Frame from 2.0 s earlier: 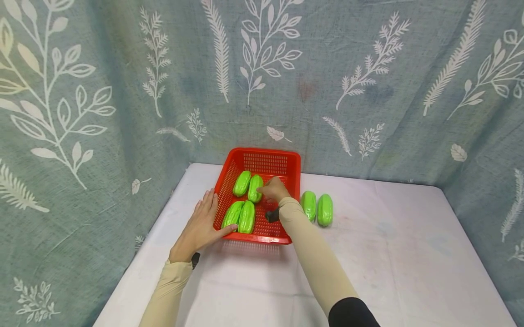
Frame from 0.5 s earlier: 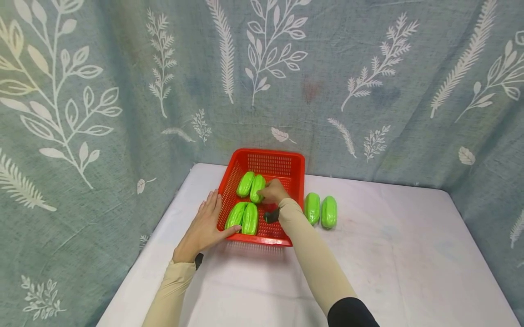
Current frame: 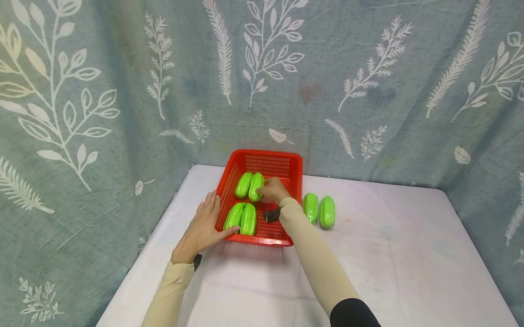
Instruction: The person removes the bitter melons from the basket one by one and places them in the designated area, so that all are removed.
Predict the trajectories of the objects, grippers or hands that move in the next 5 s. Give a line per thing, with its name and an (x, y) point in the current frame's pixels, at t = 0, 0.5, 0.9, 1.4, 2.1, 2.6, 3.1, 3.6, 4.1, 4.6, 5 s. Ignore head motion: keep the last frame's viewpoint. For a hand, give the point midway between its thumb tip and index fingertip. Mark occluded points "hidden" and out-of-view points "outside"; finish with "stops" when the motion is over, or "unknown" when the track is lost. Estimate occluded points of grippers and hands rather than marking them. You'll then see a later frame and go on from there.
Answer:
green bitter melon: (256, 186) (257, 186) (257, 183) (259, 181) (268, 179) (278, 179) (288, 181) (301, 182) (315, 184) (327, 188) (334, 191)
right hand: (250, 187) (251, 186) (251, 183) (254, 181) (263, 179) (275, 180) (285, 183) (298, 185) (311, 188) (323, 191) (330, 194)

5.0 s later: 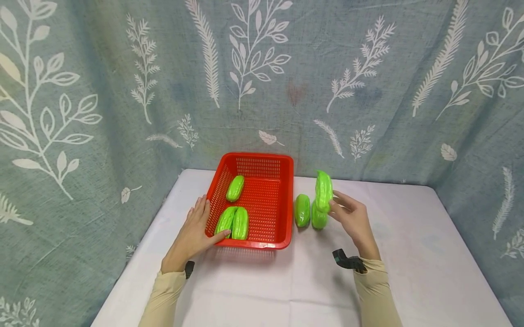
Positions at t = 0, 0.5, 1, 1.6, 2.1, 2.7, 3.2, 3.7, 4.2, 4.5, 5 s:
green bitter melon: (324, 192) (332, 193) (338, 195) (342, 198) (342, 203) (340, 210) (339, 212) stops
right hand: (320, 195) (328, 196) (334, 197) (339, 202) (339, 206) (336, 212) (335, 214) stops

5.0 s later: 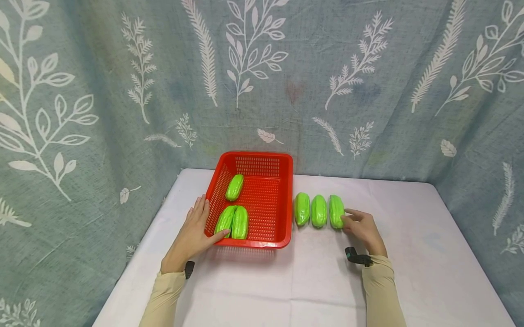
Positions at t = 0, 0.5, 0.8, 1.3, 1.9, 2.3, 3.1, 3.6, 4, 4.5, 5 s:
right hand: (333, 214) (333, 214) (334, 213) (336, 213) (343, 207) (345, 201) (324, 187) (293, 173) (266, 166) (241, 172) (237, 176)

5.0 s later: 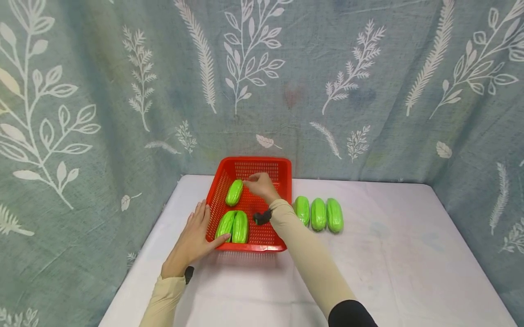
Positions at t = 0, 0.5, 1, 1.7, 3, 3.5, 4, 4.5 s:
green bitter melon: (234, 193) (234, 193) (234, 193) (234, 193) (238, 189) (241, 187) (243, 190) (254, 192)
right hand: (236, 180) (234, 186) (232, 188) (227, 194) (232, 187) (234, 184) (237, 186) (250, 189)

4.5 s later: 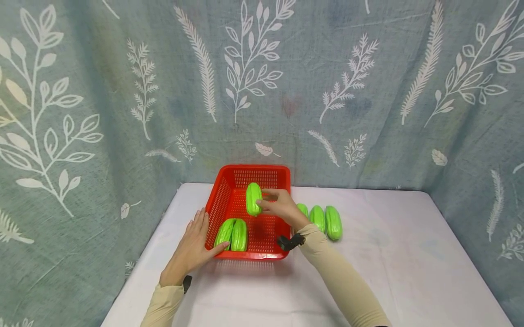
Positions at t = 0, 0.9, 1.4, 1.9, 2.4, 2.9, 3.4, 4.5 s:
green bitter melon: (254, 199) (274, 199) (286, 199) (300, 198) (311, 198) (322, 198) (331, 201) (349, 208)
right hand: (249, 196) (270, 197) (283, 198) (297, 196) (309, 197) (320, 198) (329, 200) (347, 208)

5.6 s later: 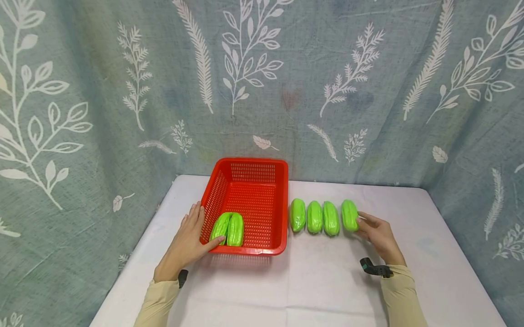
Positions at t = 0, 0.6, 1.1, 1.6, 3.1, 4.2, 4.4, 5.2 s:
right hand: (346, 215) (345, 218) (345, 219) (344, 219) (340, 198) (268, 186) (258, 187) (240, 194)

